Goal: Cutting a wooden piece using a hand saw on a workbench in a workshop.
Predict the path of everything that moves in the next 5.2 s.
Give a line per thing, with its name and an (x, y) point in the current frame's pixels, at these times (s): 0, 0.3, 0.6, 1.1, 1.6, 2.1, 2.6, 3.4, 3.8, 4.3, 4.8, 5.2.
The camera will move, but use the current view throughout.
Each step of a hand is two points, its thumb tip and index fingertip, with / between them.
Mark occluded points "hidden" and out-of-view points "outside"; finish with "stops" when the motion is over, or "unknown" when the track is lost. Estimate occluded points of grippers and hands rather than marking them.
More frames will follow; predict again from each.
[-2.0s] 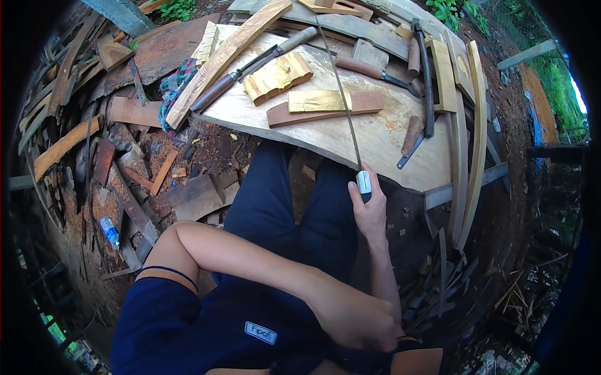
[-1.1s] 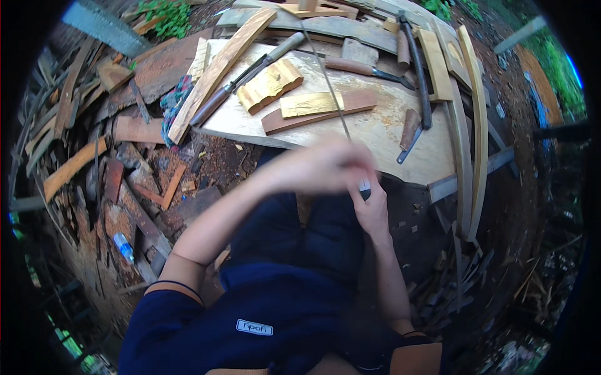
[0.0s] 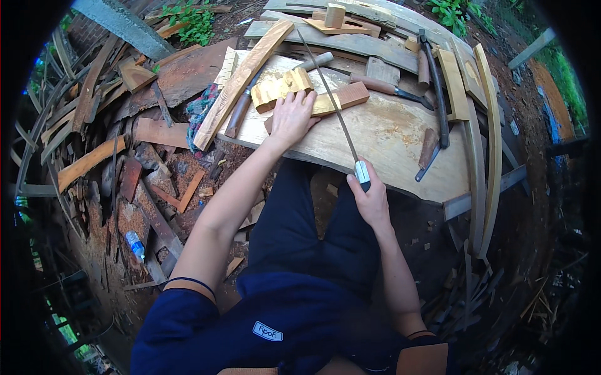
hand saw: (338, 112) (338, 113) (338, 115) (340, 109) (346, 121) (346, 119) (341, 96) (350, 130) (344, 118) (346, 132) (353, 141) (346, 124)
left hand: (318, 121)/(313, 95) (326, 93)/(316, 94) (325, 92)/(315, 98) (327, 85)/(318, 94) (328, 88)/(320, 98) (328, 89)/(320, 98) (329, 85)/(321, 95) (326, 90)/(319, 98) stops
right hand: (351, 176)/(359, 156) (348, 176)/(357, 157) (346, 176)/(355, 157) (348, 167)/(355, 150) (358, 190)/(365, 171) (358, 189)/(366, 170) (349, 155)/(357, 143) (360, 199)/(368, 181) (357, 191)/(364, 173) (360, 207)/(366, 186) (364, 212)/(370, 191) (359, 198)/(365, 178)

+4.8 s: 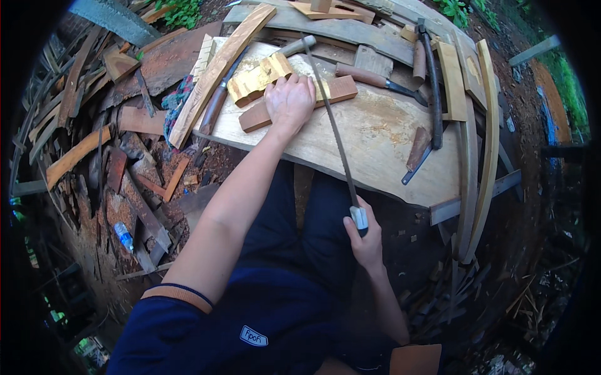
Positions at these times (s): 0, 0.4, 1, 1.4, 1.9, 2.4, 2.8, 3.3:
hand saw: (338, 138) (331, 119) (334, 118) (331, 118) (341, 112) (341, 136) (339, 127) (337, 110)
right hand: (346, 214)/(354, 192) (342, 199)/(350, 177) (346, 197)/(352, 176) (344, 194)/(352, 172) (351, 196)/(361, 176) (352, 215)/(361, 192) (349, 207)/(357, 183) (347, 186)/(356, 165)

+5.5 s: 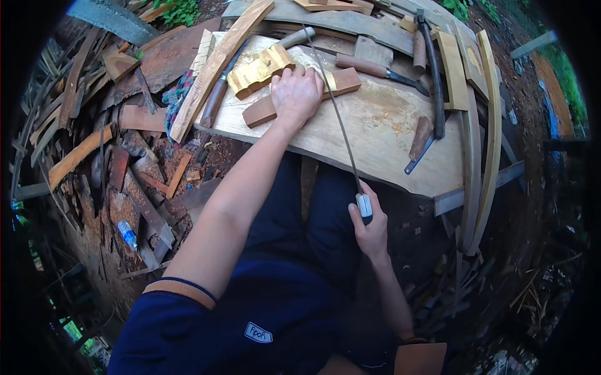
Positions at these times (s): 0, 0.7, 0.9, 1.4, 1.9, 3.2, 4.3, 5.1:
hand saw: (342, 128) (341, 129) (337, 101) (334, 106) (336, 107) (334, 99) (319, 100) (325, 79)
small flat yellow wood piece: (307, 89) (307, 88) (310, 89) (305, 87) (309, 89) (308, 91) (289, 86) (299, 75)
reddish-brown wood block: (302, 97) (303, 98) (307, 98) (303, 98) (305, 98) (307, 98) (287, 94) (291, 91)
left hand: (318, 75)/(309, 80) (317, 74)/(308, 78) (320, 76)/(311, 80) (315, 76)/(307, 81) (319, 74)/(310, 80) (315, 108)/(314, 76) (296, 100)/(287, 72) (311, 65)/(302, 66)
right hand: (352, 205)/(360, 181) (352, 209)/(360, 184) (344, 171)/(355, 147) (345, 181)/(353, 157) (347, 183)/(355, 160) (346, 170)/(353, 147) (334, 157)/(339, 134) (336, 145)/(343, 125)

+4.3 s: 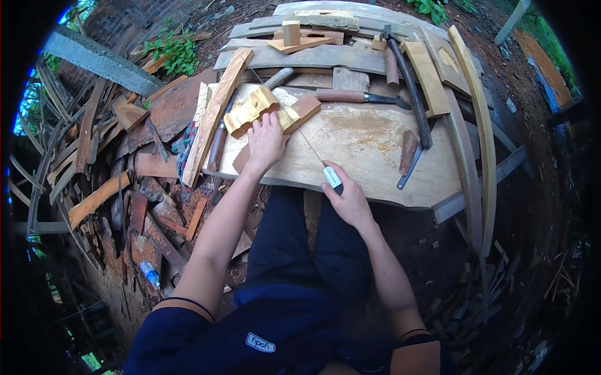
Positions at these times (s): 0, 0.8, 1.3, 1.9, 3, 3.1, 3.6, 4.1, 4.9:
hand saw: (302, 134) (306, 113) (313, 117) (314, 103) (322, 145) (320, 142) (323, 144) (325, 160) (330, 166)
small flat yellow wood piece: (277, 125) (282, 114) (282, 120) (286, 114) (284, 114) (282, 115) (281, 112) (285, 121) (288, 123)
left hand: (286, 136)/(273, 112) (292, 102)/(286, 104) (293, 101)/(289, 109) (294, 100)/(288, 105) (291, 101)/(285, 106) (290, 103)/(285, 109) (288, 98)/(283, 105) (293, 109)/(289, 112) (290, 111)/(289, 104)
right hand: (325, 184)/(326, 162) (325, 173)/(329, 153) (333, 182)/(336, 169) (334, 175)/(340, 156) (344, 203)/(348, 180) (346, 209)/(350, 185) (348, 216)/(351, 196) (344, 224)/(351, 201) (350, 230)/(357, 207)

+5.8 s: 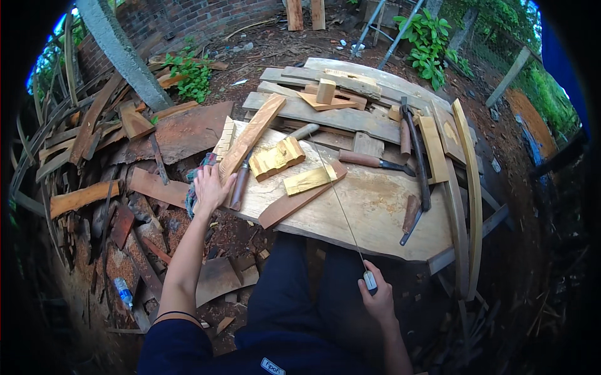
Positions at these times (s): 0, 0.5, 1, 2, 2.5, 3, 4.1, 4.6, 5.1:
long light wooden plank: (248, 138) (285, 101) (380, 117) (392, 123) stops
carved yellow wood block: (277, 157) (277, 157) (277, 157) (287, 108) (375, 117) stops
chisel with grey handle: (293, 137) (293, 137) (293, 137) (293, 137) (293, 137) (287, 141) (323, 133) stops
chisel with dark brown handle: (243, 172) (243, 172) (243, 172) (243, 172) (243, 172) (243, 172) (235, 160) (398, 203) (406, 187)
left hand: (234, 177)/(217, 166) (259, 146)/(242, 135) (387, 117)/(382, 119) (291, 126)/(284, 120) (357, 98)/(351, 86) (277, 144)/(277, 141) (237, 180)/(225, 168) (400, 204)/(399, 210) (317, 178)/(298, 147)

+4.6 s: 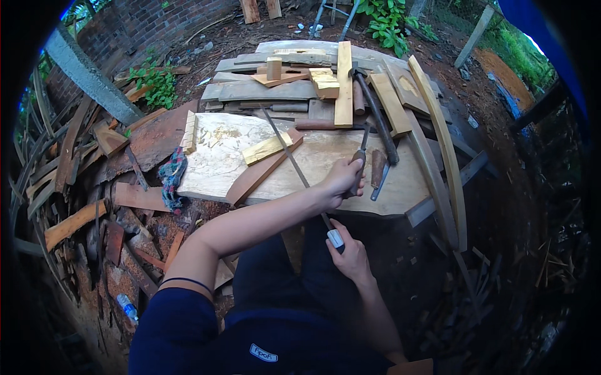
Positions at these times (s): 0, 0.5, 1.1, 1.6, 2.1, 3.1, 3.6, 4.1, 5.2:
hand saw: (305, 182) (305, 179) (278, 164) (271, 168) (272, 146) (257, 148) (272, 157) (256, 145) (263, 155)
small flat yellow wood piece: (268, 148) (269, 145) (243, 141) (232, 146) (237, 148) (239, 152) stops
reddish-brown wood block: (265, 168) (267, 162) (237, 154) (235, 156) stops
chisel with dark brown handle: (360, 157) (368, 143) stops
left hand: (362, 159)/(363, 166) (276, 149)/(253, 123) (247, 155)/(231, 136) (238, 150)/(219, 145) (240, 137)/(236, 142) stops
right hand: (329, 241)/(334, 219) (331, 240)/(335, 217) (309, 219)/(312, 199) (304, 217)/(305, 195) (305, 206)/(305, 206) (282, 192)/(286, 181) (301, 206)/(306, 192) (282, 191)/(286, 179) (294, 206)/(298, 192)

